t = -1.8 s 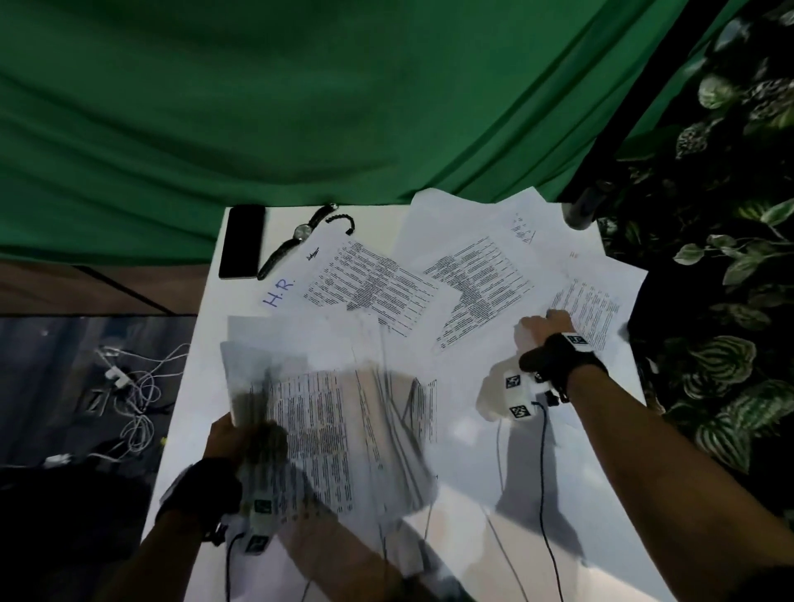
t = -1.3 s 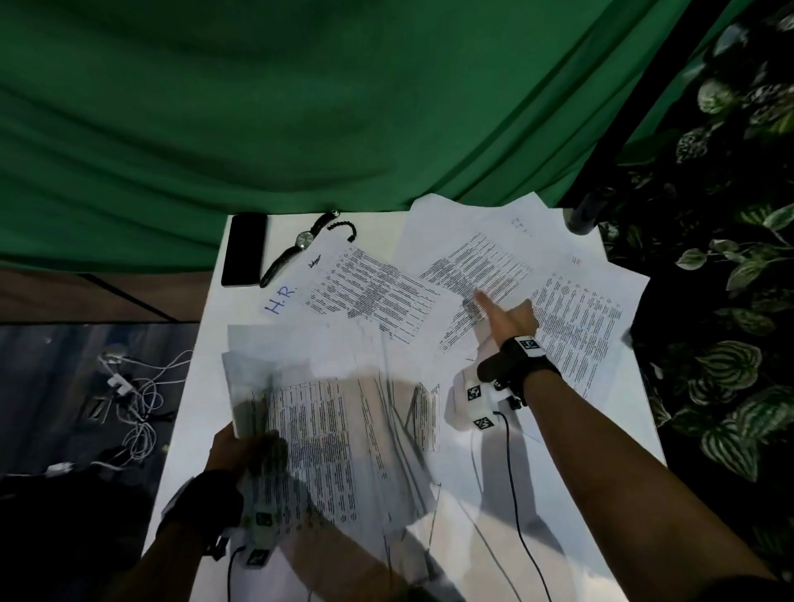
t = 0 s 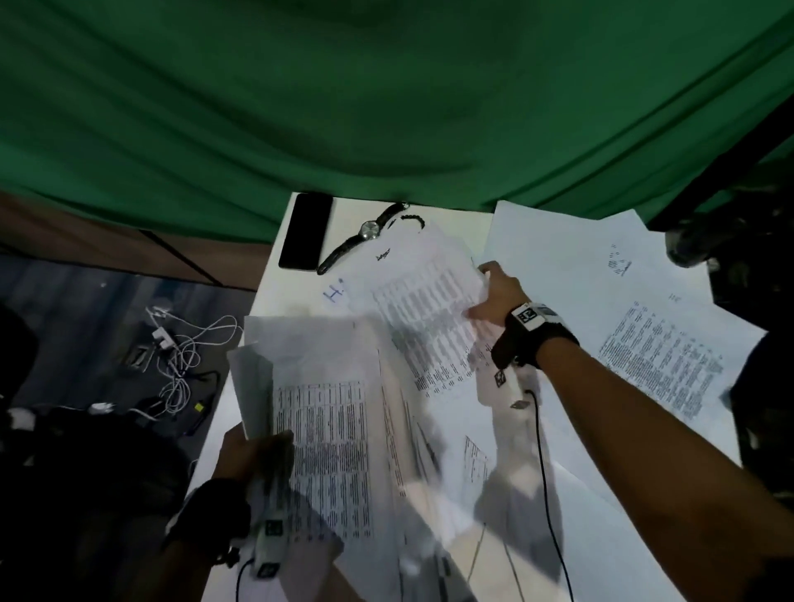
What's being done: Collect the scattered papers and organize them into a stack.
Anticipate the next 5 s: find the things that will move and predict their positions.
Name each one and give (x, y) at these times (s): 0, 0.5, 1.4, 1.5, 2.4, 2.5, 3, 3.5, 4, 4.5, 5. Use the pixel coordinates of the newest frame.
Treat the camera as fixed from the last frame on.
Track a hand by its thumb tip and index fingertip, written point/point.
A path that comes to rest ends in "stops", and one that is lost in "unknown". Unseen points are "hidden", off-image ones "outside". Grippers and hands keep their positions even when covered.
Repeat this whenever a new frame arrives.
stack of printed papers: (329, 447) (384, 394) (302, 450) (296, 450) (342, 455) (341, 458) (362, 459) (359, 423) (353, 425) (342, 456) (341, 463)
printed sheet with table: (424, 320) (520, 303) (388, 460) (368, 463) (465, 442) (439, 454) (360, 468) hidden hidden hidden hidden
sheet marked H.R. in blue: (372, 283) (513, 270) (373, 456) (345, 458) (461, 505) (435, 489) (354, 464) (351, 422) (342, 426) (332, 475) (328, 484)
printed sheet with small HR heading: (664, 360) (664, 360) (664, 360) (664, 360) (664, 360) (664, 360) (664, 360) (664, 360) (739, 477) outside outside
left hand: (290, 437)/(278, 441) (339, 377)/(327, 362) (272, 443)/(259, 429) (275, 442)/(262, 428) (332, 429)/(332, 423) (306, 402)/(317, 407) (327, 446)/(319, 443) (321, 410)/(310, 402) (317, 411)/(302, 404) (307, 446)/(289, 435) (303, 454)/(277, 438)
right hand: (462, 313)/(482, 271) (550, 312)/(590, 298) (441, 431)/(463, 420) (419, 432)/(451, 409) (532, 428)/(543, 387) (488, 436)/(516, 394) (500, 428)/(496, 417) (700, 416)/(749, 420) (752, 533)/(770, 530) outside outside

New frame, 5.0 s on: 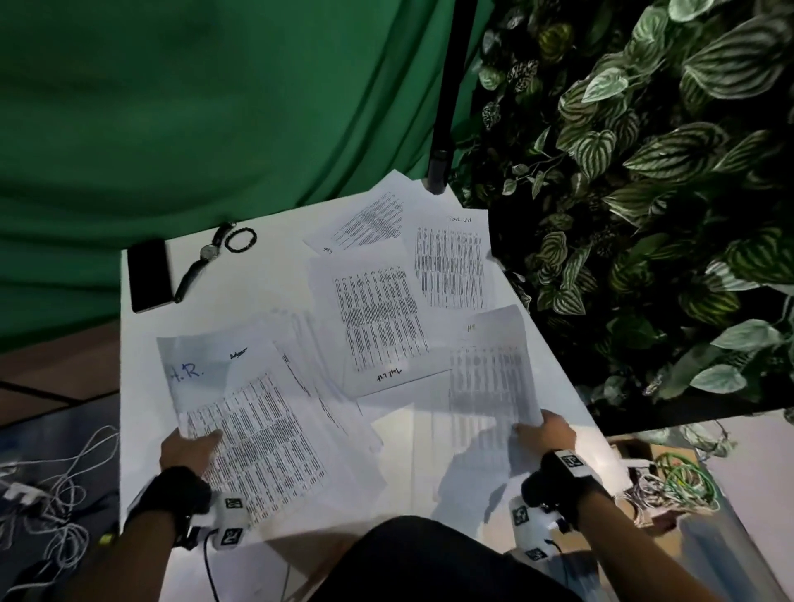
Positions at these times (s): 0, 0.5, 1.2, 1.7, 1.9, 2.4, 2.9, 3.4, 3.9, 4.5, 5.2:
stack of printed papers: (261, 428) (257, 423) (251, 383) (279, 358) (278, 360) (281, 361) (286, 368) (282, 371) (264, 389) (270, 394) (273, 398)
sheet marked H.R. in blue: (248, 429) (239, 422) (237, 381) (264, 356) (263, 358) (266, 359) (268, 365) (265, 369) (243, 391) (257, 394) (265, 394)
printed sheet with small HR heading: (484, 397) (412, 220) (380, 207) (415, 163) (423, 157) (373, 183) (359, 185) (346, 176) (353, 159) (312, 226) (319, 236)
printed task list sheet: (452, 264) (452, 264) (452, 264) (452, 197) (466, 189) (431, 190) hidden hidden hidden hidden hidden
left hand: (221, 432)/(193, 438) (211, 426)/(191, 430) (209, 376)/(175, 378) (236, 350)/(219, 348) (236, 352)/(217, 351) (238, 354)/(219, 354) (238, 360)/(222, 363) (237, 363)/(219, 362) (213, 388)/(190, 389) (220, 397)/(201, 390) (232, 387)/(218, 387)
right hand: (518, 429)/(527, 430) (475, 274)/(486, 273) (430, 282)/(453, 278) (469, 270)/(480, 270) (467, 248)/(487, 231) (414, 244)/(431, 246) (399, 242)/(424, 231) (398, 234)/(405, 232) (432, 242)/(472, 237) (365, 301)/(419, 273) (369, 285)/(383, 275)

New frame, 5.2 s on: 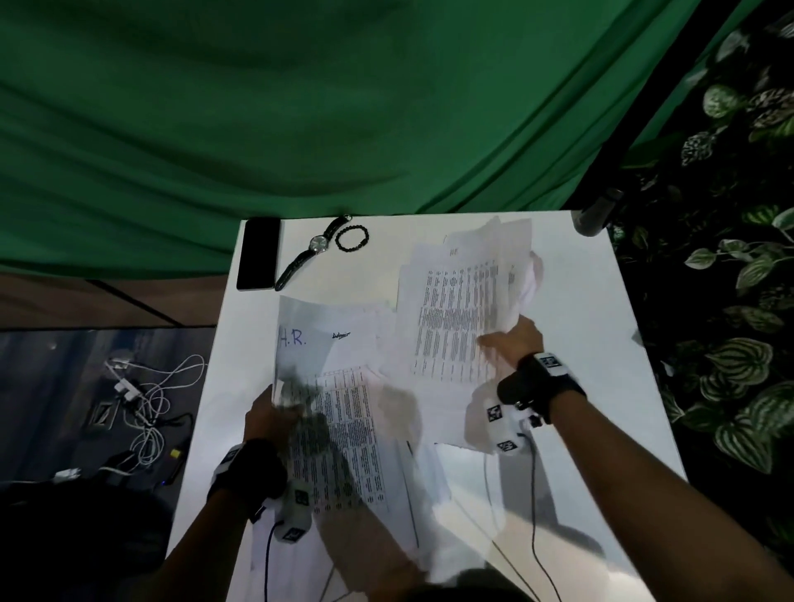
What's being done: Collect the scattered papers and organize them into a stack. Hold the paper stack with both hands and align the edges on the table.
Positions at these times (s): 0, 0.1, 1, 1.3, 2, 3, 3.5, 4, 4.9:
stack of printed papers: (341, 428) (356, 431) (398, 412) (407, 407) (429, 308) (437, 419) (434, 421) (434, 419) (441, 416)
printed sheet with small HR heading: (457, 320) (478, 315) (402, 412) (407, 411) hidden hidden hidden hidden hidden
left hand: (305, 406)/(293, 398) (322, 406)/(309, 396) (378, 428)/(361, 412) (379, 432)/(360, 407) (372, 367)/(345, 331) (346, 371)/(343, 374) (335, 364)/(331, 373) (394, 466)/(359, 391) (376, 403)/(361, 388)
right hand: (478, 338)/(497, 326) (496, 334)/(511, 313) (440, 431)/(461, 388) (445, 412)/(479, 367) (502, 369)/(520, 332) (477, 437)/(496, 381) (472, 436)/(497, 392) (481, 424)/(492, 370) (497, 435)/(523, 383)

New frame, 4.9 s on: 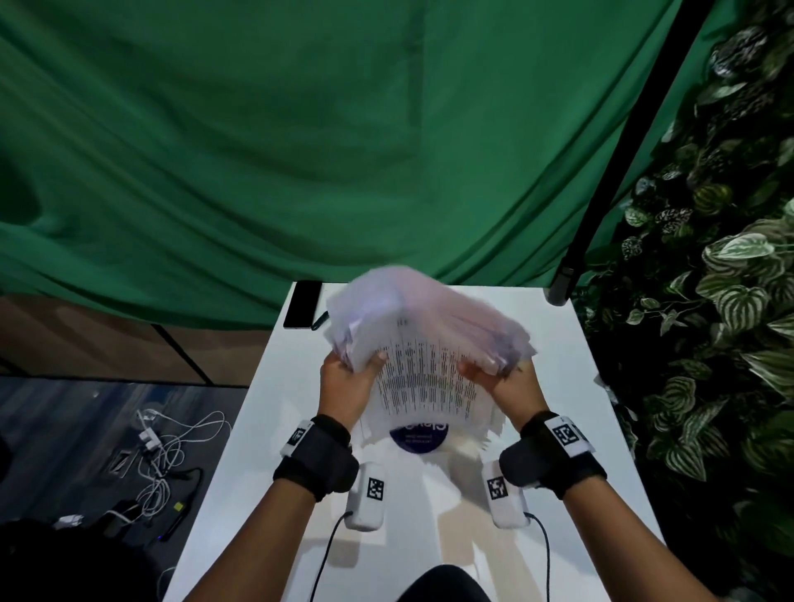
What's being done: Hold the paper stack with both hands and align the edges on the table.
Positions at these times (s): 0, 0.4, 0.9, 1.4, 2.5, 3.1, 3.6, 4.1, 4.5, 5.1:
stack of printed papers: (424, 360) (431, 377) (431, 371) (430, 382) (434, 384) (436, 379) (438, 380) (443, 378) (444, 380) (441, 335)
left hand: (384, 356)/(376, 345) (397, 365)/(383, 346) (383, 328)/(384, 335) (399, 377)/(391, 367) (389, 327)/(378, 319) (396, 310)/(394, 306) (363, 310)/(369, 313) (332, 309)/(346, 312) (411, 355)/(389, 334) (406, 322)/(390, 305)
right hand: (457, 366)/(472, 334) (466, 363)/(470, 337) (489, 323)/(490, 335) (486, 314)/(483, 331) (462, 397)/(472, 366) (464, 387)/(476, 356) (459, 380)/(464, 361) (476, 376)/(482, 368) (463, 368)/(469, 344) (457, 335)/(469, 321)

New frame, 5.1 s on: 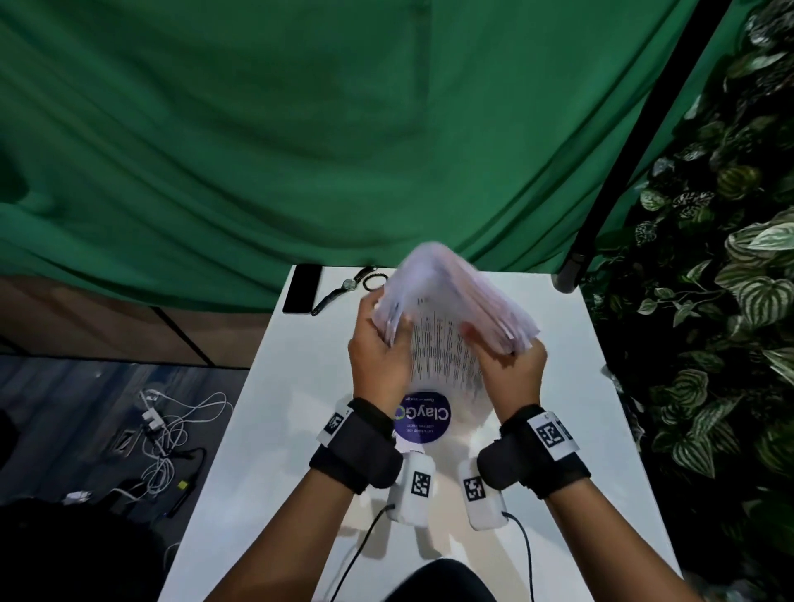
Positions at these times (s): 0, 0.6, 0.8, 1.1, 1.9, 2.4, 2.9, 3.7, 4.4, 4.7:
stack of printed papers: (447, 329) (445, 347) (441, 347) (439, 350) (443, 356) (439, 364) (437, 356) (424, 374) (432, 370) (432, 382)
left hand: (409, 315)/(393, 296) (386, 280)/(386, 307) (373, 276)/(374, 293) (417, 338)/(386, 313) (401, 303)/(395, 304) (420, 336)/(395, 309) (361, 336)/(345, 315) (367, 376)/(359, 368) (375, 376)/(366, 362) (367, 365)/(358, 354)
right hand: (463, 329)/(477, 314) (457, 356)/(471, 340) (459, 346)/(470, 334) (453, 356)/(466, 325) (461, 375)/(471, 352) (475, 345)/(486, 357) (522, 347)/(519, 324) (487, 384)/(494, 370) (493, 382)/(503, 370) (493, 386)/(507, 366)

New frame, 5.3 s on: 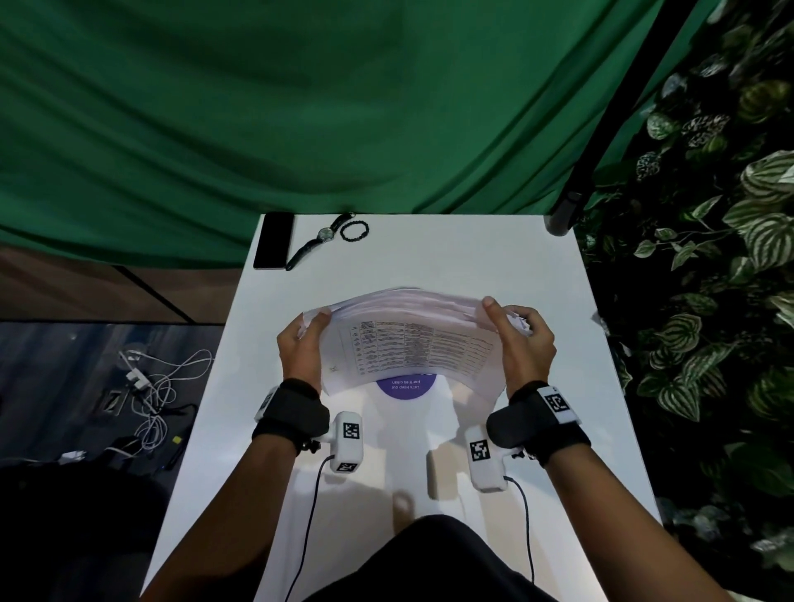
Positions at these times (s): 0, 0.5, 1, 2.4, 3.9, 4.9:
left hand: (328, 310)/(331, 319) (329, 303)/(326, 326) (328, 301)/(324, 322) (354, 341)/(337, 318) (330, 287)/(325, 308) (321, 286)/(321, 307)
right hand: (490, 302)/(499, 312) (502, 306)/(504, 315) (496, 310)/(502, 314) (476, 349)/(489, 324) (473, 329)/(489, 316) (469, 330)/(485, 316)

